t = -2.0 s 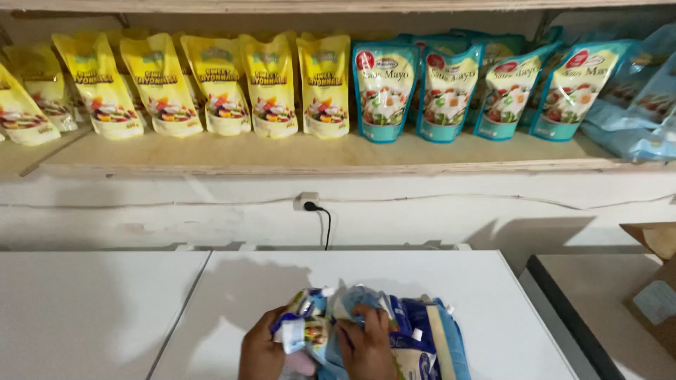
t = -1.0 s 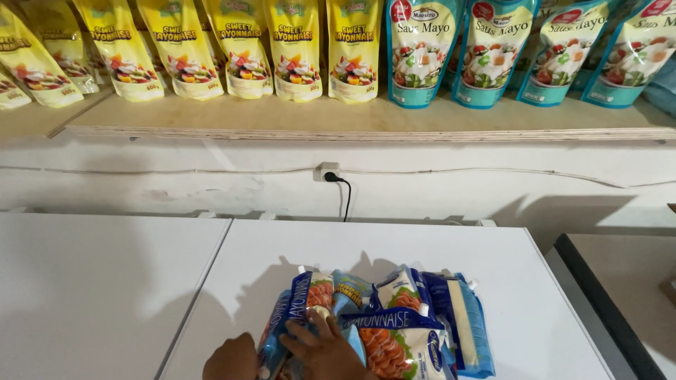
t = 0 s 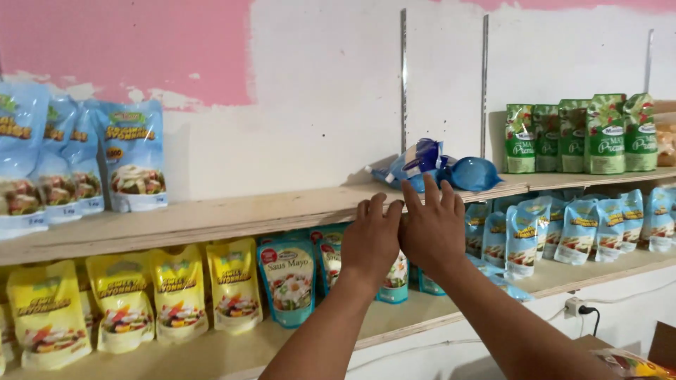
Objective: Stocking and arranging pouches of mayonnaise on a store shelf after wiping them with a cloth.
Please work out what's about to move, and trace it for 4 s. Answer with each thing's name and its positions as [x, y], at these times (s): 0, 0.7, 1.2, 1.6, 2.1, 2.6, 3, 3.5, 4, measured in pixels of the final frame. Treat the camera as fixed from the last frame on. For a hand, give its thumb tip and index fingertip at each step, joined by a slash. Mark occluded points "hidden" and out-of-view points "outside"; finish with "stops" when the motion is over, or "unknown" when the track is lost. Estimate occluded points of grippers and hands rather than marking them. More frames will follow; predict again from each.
pink cloth: hidden [410, 217] [408, 212] [384, 204] [353, 186] [316, 222] outside outside hidden
dark blue spouted mayonnaise pouch: [412, 166] [416, 166] [410, 159] [394, 163] [341, 143] [314, 155] [321, 281] outside outside
dark blue spouted mayonnaise pouch: [471, 174] [448, 182] [445, 180] [435, 177] [436, 175] [402, 187] [384, 349] outside outside
left hand: [396, 224]/[398, 205] [416, 190]/[412, 140] [408, 179]/[403, 162] [377, 161]/[386, 146] [324, 144]/[319, 129] [272, 169]/[268, 151] [257, 328]/[260, 283] outside outside
right hand: [402, 217]/[407, 180] [429, 191]/[431, 136] [435, 179]/[430, 161] [447, 179]/[432, 170] [447, 171]/[445, 156] [428, 186]/[421, 166] [392, 289]/[379, 272] outside outside

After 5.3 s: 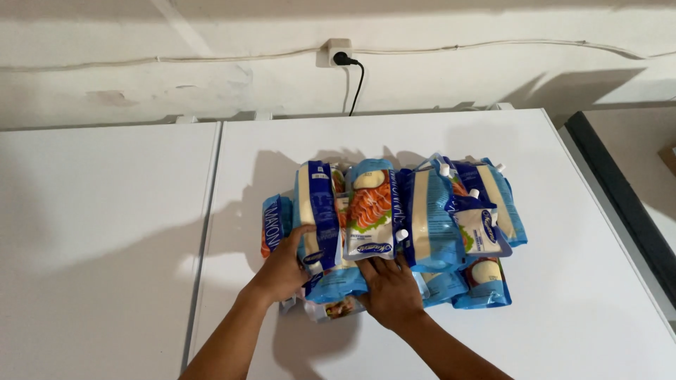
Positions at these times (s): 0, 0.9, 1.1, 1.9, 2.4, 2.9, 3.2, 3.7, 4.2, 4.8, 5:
pink cloth: hidden hidden hidden hidden hidden hidden [373, 182] [383, 156] [386, 136] [359, 234] [362, 227]
light blue Original Mayonnaise pouch: [333, 308] [328, 288] [361, 296] [359, 228] [347, 229] [326, 241] [344, 224] [346, 216] [350, 210] [329, 216] [330, 195]
dark blue spouted mayonnaise pouch: [318, 214] [303, 205] [304, 203] [272, 175] stops
left hand: [312, 278]/[316, 230] [298, 270]/[306, 231] [310, 247]/[324, 232] [344, 214]/[352, 207] [320, 211]/[344, 207] [308, 202]/[341, 195] [328, 230]/[354, 225] [325, 165]/[347, 178] [313, 155]/[344, 146] [283, 120]/[301, 174] [278, 95]/[318, 128]
right hand: [353, 296]/[358, 254] [355, 282]/[357, 232] [360, 287]/[365, 229] [394, 179]/[382, 187] [351, 196]/[351, 201] [336, 191]/[344, 162] [352, 186]/[358, 171] [368, 155]/[376, 156] [372, 129]/[374, 113] [351, 196]/[320, 214] [355, 196]/[327, 200]

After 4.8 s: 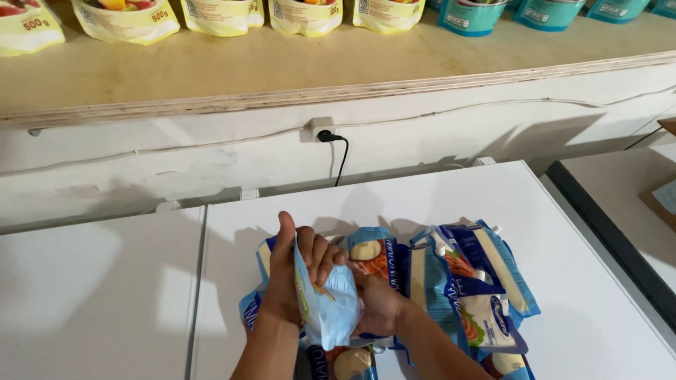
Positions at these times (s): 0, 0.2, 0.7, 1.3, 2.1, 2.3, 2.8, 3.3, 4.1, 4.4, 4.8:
pink cloth: [359, 308] [362, 302] [376, 287] [366, 290] [360, 290] [358, 291] [353, 291] hidden hidden [359, 315] [361, 279]
light blue Original Mayonnaise pouch: [327, 298] [327, 276] [303, 241] [300, 241] [359, 239] [364, 266] [314, 276] [315, 277] [314, 280] [314, 280] [319, 254]
left hand: [278, 214]/[299, 267] [270, 186]/[311, 212] [296, 234]/[300, 224] [304, 239]/[303, 230] [376, 257]/[344, 223] [343, 233]/[354, 251] [297, 245]/[318, 255] [302, 249]/[317, 259] [304, 253]/[317, 264] [305, 264]/[316, 266] [306, 245]/[313, 242]
right hand: [347, 268]/[317, 288] [352, 270]/[323, 275] [381, 263]/[368, 267] [363, 273]/[353, 272] [368, 251]/[340, 254] [389, 257]/[351, 267] [348, 291]/[346, 257] [329, 325]/[320, 299] [329, 328]/[329, 318] [346, 261]/[347, 267] [353, 242]/[346, 242]

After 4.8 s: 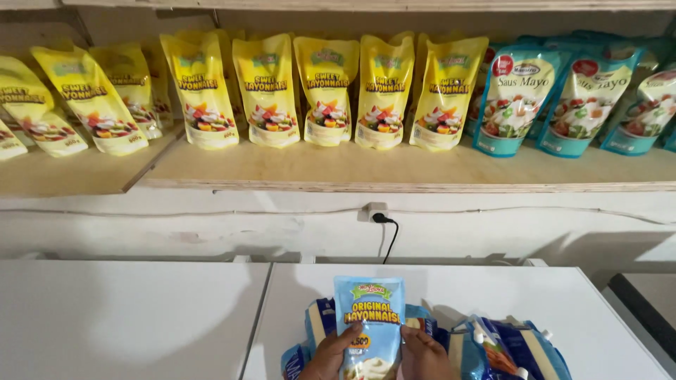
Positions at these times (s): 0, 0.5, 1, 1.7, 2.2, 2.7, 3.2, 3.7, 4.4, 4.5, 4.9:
pink cloth: [410, 365] [418, 285] [431, 165] outside outside [408, 4] outside outside outside hidden hidden
light blue Original Mayonnaise pouch: [370, 336] [370, 259] [372, 101] outside outside outside outside outside outside stops
left hand: [360, 323]/[366, 322] [348, 233]/[363, 233] [339, 31]/[365, 52] outside outside outside outside outside outside/[335, 3] outside [401, 166]/[396, 125]
right hand: [404, 331]/[397, 330] [415, 248]/[404, 246] [445, 74]/[428, 88] outside outside outside outside outside outside outside [413, 159]/[416, 160]

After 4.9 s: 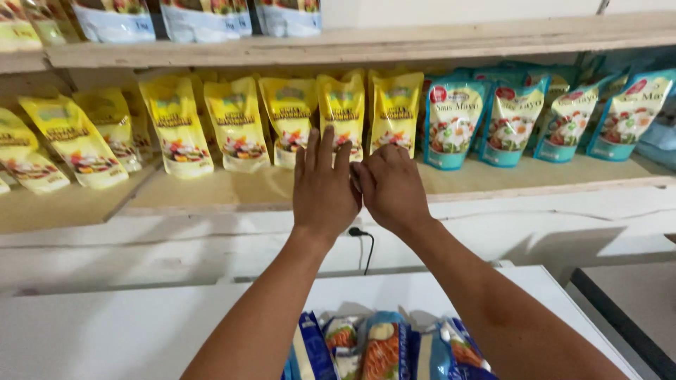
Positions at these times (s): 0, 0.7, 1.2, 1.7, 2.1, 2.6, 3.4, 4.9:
light blue Original Mayonnaise pouch: hidden hidden hidden [401, 344] [401, 344] [401, 344] [401, 344] [362, 378]
dark blue spouted mayonnaise pouch: [428, 357] [428, 357] [432, 370] [453, 378] [470, 377] [463, 379] outside [398, 378]
blue mayonnaise pouch with salmon picture: [384, 348] [384, 348] [384, 353] [375, 348] [380, 343] [378, 346] [376, 327] [376, 327]
left hand: [353, 174]/[346, 142] [391, 371]/[388, 357] outside/[380, 365] outside/[344, 342] outside/[361, 343] outside outside outside
right hand: [359, 168]/[363, 169] [393, 361]/[393, 355] outside/[397, 364] [458, 360]/[439, 349] [453, 355]/[436, 351] [445, 362]/[437, 361] [432, 348]/[424, 345] [400, 362]/[388, 333]

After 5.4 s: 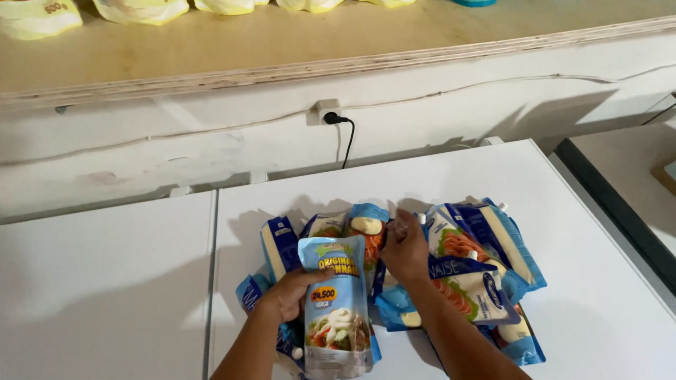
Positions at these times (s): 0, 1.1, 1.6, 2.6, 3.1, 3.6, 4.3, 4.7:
pink cloth: [398, 227] [326, 288] [336, 327] [358, 250] [368, 215] [367, 223] [368, 268] [371, 307]
light blue Original Mayonnaise pouch: [336, 304] [345, 302] [349, 304] [372, 264] [355, 280] [358, 280] [354, 280] [352, 272]
left hand: [334, 272]/[337, 275] [314, 249]/[340, 265] [315, 247]/[332, 257] [349, 235]/[358, 234] [344, 264]/[349, 258] [326, 255]/[335, 250] [319, 253]/[337, 253] [320, 247]/[333, 252]
right hand: [387, 229]/[392, 213] [325, 307]/[325, 283] [325, 340]/[324, 312] [387, 224]/[367, 225] [341, 238]/[340, 220] [339, 240]/[339, 226] [340, 302]/[338, 274] [380, 331]/[378, 296]

